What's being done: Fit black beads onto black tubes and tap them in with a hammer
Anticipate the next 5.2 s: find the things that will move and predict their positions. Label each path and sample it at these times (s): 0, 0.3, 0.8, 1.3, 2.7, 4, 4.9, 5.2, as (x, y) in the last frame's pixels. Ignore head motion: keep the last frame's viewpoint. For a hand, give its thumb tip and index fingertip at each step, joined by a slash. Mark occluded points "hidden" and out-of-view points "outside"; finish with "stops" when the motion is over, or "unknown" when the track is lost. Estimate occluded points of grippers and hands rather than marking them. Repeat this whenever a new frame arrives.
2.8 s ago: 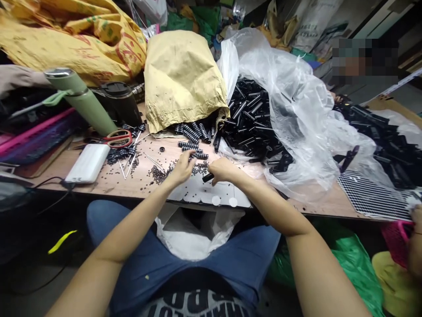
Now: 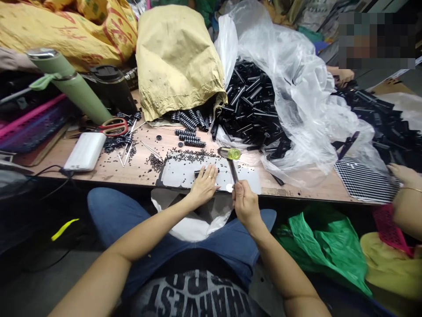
hammer with yellow-green head: (233, 172) (214, 178) (246, 186) (246, 186) (246, 186) (246, 186) (212, 190) (243, 178)
black beaded roller: (194, 144) (194, 144) (193, 141) (199, 158) (201, 173) (215, 178) (212, 179) (216, 193)
black plastic tube: hidden hidden hidden (216, 137) (219, 168) (217, 177) (213, 177) (216, 193)
left hand: (216, 184)/(218, 169) (212, 181)/(217, 173) (203, 146)/(202, 144) (203, 146)/(202, 152) (208, 161)/(210, 160) (215, 178)/(220, 169) (218, 186)/(220, 173) (215, 178)/(216, 174)
right hand: (232, 185)/(228, 190) (221, 186)/(221, 191) (225, 145)/(222, 145) (215, 140)/(215, 137) (211, 176)/(223, 154) (214, 184)/(221, 164) (219, 196)/(220, 200) (245, 185)/(247, 189)

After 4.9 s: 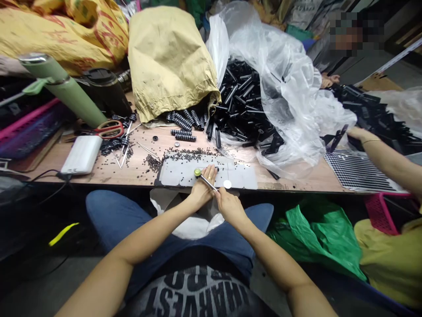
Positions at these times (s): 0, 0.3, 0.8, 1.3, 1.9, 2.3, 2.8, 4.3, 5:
hammer with yellow-green head: (208, 183) (238, 172) (249, 175) (249, 175) (249, 175) (249, 175) (249, 175) (230, 170) (236, 182)
black beaded roller: (209, 175) (214, 189) hidden hidden hidden hidden hidden hidden hidden
black plastic tube: (210, 174) (214, 189) hidden hidden hidden hidden hidden hidden hidden
black beaded roller: (185, 138) (185, 138) (187, 136) (198, 145) (198, 166) (200, 171) (207, 168) (210, 197) hidden
black plastic tube: (218, 139) (218, 139) (219, 136) (215, 149) (213, 165) (204, 170) (209, 167) (210, 197) hidden
black beaded roller: hidden hidden hidden (181, 131) (181, 131) (181, 131) (181, 131) (181, 130) (186, 151)
left hand: (215, 183)/(216, 169) (212, 175)/(213, 171) (194, 139)/(194, 136) (207, 141)/(204, 144) (204, 149)/(207, 148) (204, 152)/(207, 152) (211, 167)/(211, 158) (193, 141)/(194, 137) (194, 139)/(194, 146)
right hand: (217, 192)/(218, 196) (242, 180)/(243, 184) (219, 143)/(221, 142) (212, 155)/(211, 154) (203, 184)/(216, 145) (195, 190)/(205, 150) (202, 181)/(208, 156) (233, 170)/(234, 174) (212, 142)/(209, 142)

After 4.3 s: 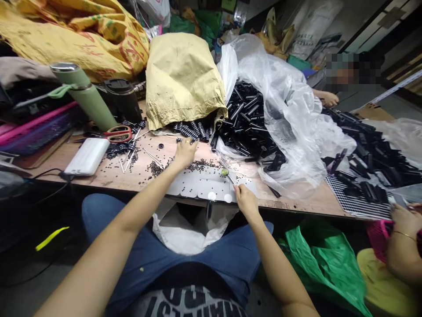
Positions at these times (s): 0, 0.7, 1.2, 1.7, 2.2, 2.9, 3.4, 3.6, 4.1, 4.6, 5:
hammer with yellow-green head: (233, 184) (237, 197) (237, 197) (237, 197) (237, 197) (237, 197) (235, 183) (229, 186) (223, 181) (234, 185) (242, 187)
black beaded roller: (187, 142) (191, 163) (207, 181) (203, 185) (204, 191) (209, 186) (207, 182) (205, 182) (204, 186) hidden hidden
black plastic tube: hidden (208, 152) (211, 175) (217, 180) (206, 188) (208, 185) (207, 180) (206, 181) (206, 185) hidden hidden
left hand: (196, 152)/(198, 148) (199, 151)/(198, 158) (209, 179)/(209, 178) (203, 170)/(207, 167) (208, 170)/(209, 174) (209, 185)/(211, 175) (200, 185)/(209, 180) (207, 190)/(211, 178) (205, 191)/(212, 186) (197, 169)/(196, 162) (179, 157)/(176, 147)
right hand: (234, 183)/(235, 188) (215, 154)/(212, 154) (217, 164)/(206, 179) (206, 197)/(224, 162) (197, 208)/(207, 168) (201, 197)/(208, 171) (233, 192)/(231, 194) (229, 192)/(226, 197) (225, 187)/(226, 192) (212, 154)/(209, 154) (192, 142)/(195, 141)

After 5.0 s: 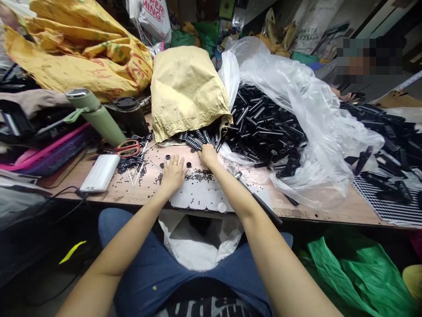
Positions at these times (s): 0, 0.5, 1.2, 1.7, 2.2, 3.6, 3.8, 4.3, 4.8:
hammer with yellow-green head: (254, 195) (254, 195) (254, 195) (254, 195) (254, 195) (221, 200) (240, 191) hidden hidden
black beaded roller: hidden (190, 166) (202, 189) (206, 200) (210, 203) (211, 197) (218, 210) hidden hidden
black plastic tube: hidden (221, 142) (213, 189) (211, 199) (214, 202) (212, 197) (219, 210) hidden hidden
left hand: (186, 168)/(183, 157) (197, 166)/(195, 161) (210, 181)/(209, 179) (211, 180)/(214, 181) (214, 184)/(217, 191) (218, 199)/(222, 190) (218, 205)/(220, 200) (165, 121)/(162, 121) (168, 124)/(165, 125)
right hand: (199, 152)/(201, 150) (214, 150)/(211, 150) (207, 204)/(212, 169) (204, 223)/(212, 179) (208, 221)/(215, 183) (226, 208)/(225, 214) (244, 197)/(244, 203) (226, 169)/(227, 168) (216, 169)/(218, 168)

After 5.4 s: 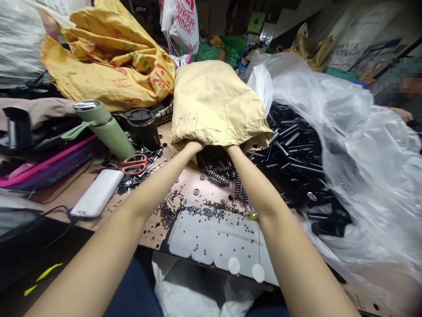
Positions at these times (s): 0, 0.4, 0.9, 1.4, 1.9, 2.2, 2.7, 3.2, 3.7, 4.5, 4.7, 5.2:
hammer with yellow-green head: hidden hidden hidden (289, 290) (289, 290) (289, 290) (289, 290) (289, 290) (289, 290) (289, 290) (289, 290) (272, 255)
pale yellow sack: (216, 106) (218, 107) (211, 113) stops
bunch of black beaded rollers: (218, 165) (217, 176) (209, 186) stops
black plastic tube: hidden hidden hidden (339, 283) (339, 283) (341, 284) (245, 312) (253, 273) (255, 276) (226, 309) (226, 295) (228, 250)
black beaded roller: hidden hidden hidden hidden hidden hidden hidden (232, 210) (247, 229) (217, 292) (218, 282) (224, 246)

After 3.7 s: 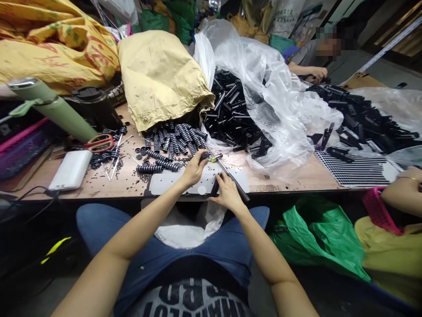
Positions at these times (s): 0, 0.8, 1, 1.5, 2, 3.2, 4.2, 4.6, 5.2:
hammer with yellow-green head: (229, 176) (229, 176) (229, 176) (224, 175) (214, 181) (240, 179) stops
black plastic tube: (216, 187) (188, 187) (190, 186) (196, 177) (195, 177) hidden hidden hidden hidden
black beaded roller: (204, 157) (185, 188) (187, 187) (195, 178) (195, 178) hidden hidden hidden hidden
black beaded roller: hidden hidden hidden hidden hidden (180, 162) (185, 179) (189, 184) (197, 184)
black plastic tube: hidden hidden hidden hidden hidden (240, 147) (199, 177) (194, 185) (199, 183)
left hand: (206, 158)/(209, 152) (190, 165)/(193, 171) (193, 167)/(196, 174) (196, 180)/(201, 173) (198, 181)/(202, 172) (184, 165)/(186, 158) (190, 165)/(194, 164) (191, 167)/(196, 164) (202, 175)/(203, 171)
right hand: (209, 198)/(214, 174) (184, 206)/(189, 165) (187, 203)/(192, 167) (214, 179)/(220, 169) (223, 189)/(223, 195) (237, 147)/(236, 149) (194, 193)/(199, 156) (188, 207)/(195, 165) (190, 198)/(200, 168)

